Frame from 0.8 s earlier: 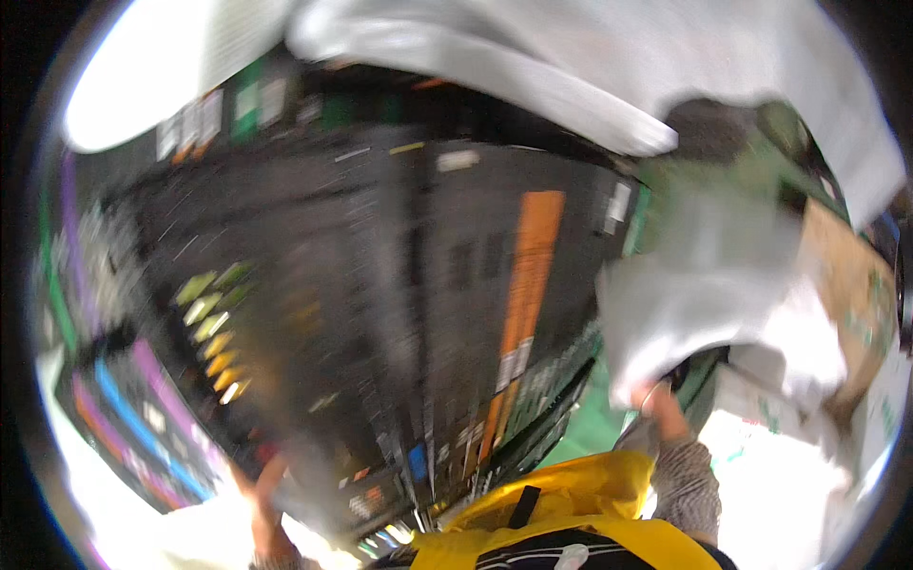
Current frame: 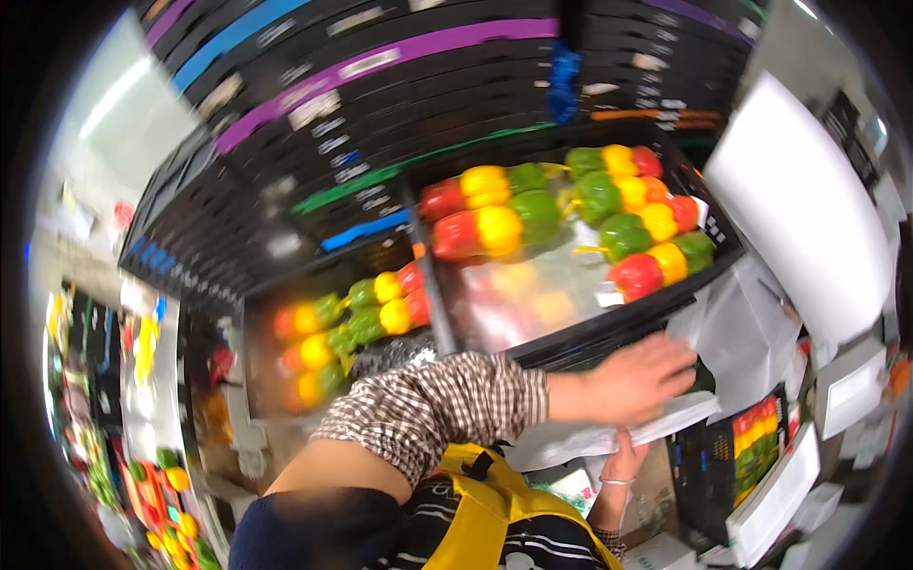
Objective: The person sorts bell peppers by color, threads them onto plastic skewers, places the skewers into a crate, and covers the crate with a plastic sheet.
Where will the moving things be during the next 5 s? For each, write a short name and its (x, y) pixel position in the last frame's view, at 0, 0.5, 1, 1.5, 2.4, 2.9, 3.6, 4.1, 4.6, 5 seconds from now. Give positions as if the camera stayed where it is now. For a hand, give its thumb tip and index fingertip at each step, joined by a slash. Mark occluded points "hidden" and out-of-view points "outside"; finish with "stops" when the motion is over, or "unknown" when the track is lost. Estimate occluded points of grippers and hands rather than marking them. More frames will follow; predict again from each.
white foam sheet: (613, 433) (506, 385) (307, 417) (122, 250) (101, 268) stops
green bell pepper: hidden (164, 462) (164, 462) (164, 462) (164, 462) (176, 462) (171, 422) (143, 383) stops
red bell pepper: hidden (165, 484) (165, 484) (165, 484) (165, 484) (165, 484) (163, 467) (157, 412) stops
yellow bell pepper: hidden (177, 483) (177, 483) (177, 483) (177, 483) (177, 483) (177, 483) (177, 483) (176, 480) (153, 452)
left hand: (651, 403)/(682, 368) (380, 415)/(377, 366) (242, 395)/(236, 379) (237, 400)/(230, 391) (190, 483)/(183, 480) (191, 513)/(190, 516) (165, 463)/(166, 474) (163, 422)/(170, 415) (179, 472)/(179, 484) (156, 454)/(159, 455)
right hand: (620, 426)/(634, 409) (442, 424)/(464, 387) (329, 460)/(327, 420) (156, 241)/(137, 233) (131, 381)/(123, 379) (177, 467)/(167, 461) (175, 420)/(165, 415) (158, 412)/(145, 411) (163, 411)/(150, 411) (152, 394)/(144, 393)

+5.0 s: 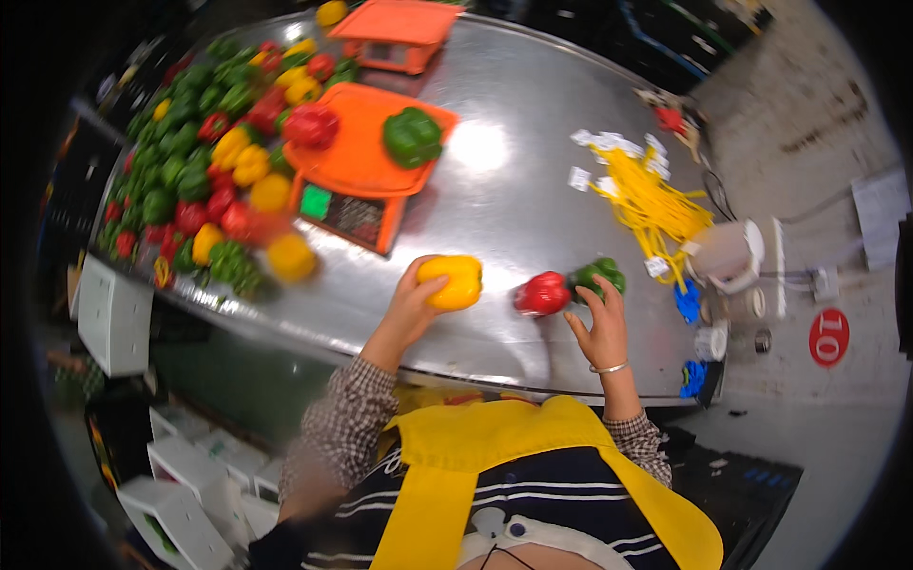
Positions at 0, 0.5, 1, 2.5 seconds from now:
yellow bell pepper: (451, 282) (486, 298) (480, 302) hidden
left hand: (446, 278)/(446, 261) (486, 313)/(492, 272) (491, 318)/(476, 282) (332, 432)/(330, 429)
right hand: (572, 314)/(584, 289) (628, 290)/(640, 274) (678, 181)/(678, 174) (349, 414)/(332, 398)

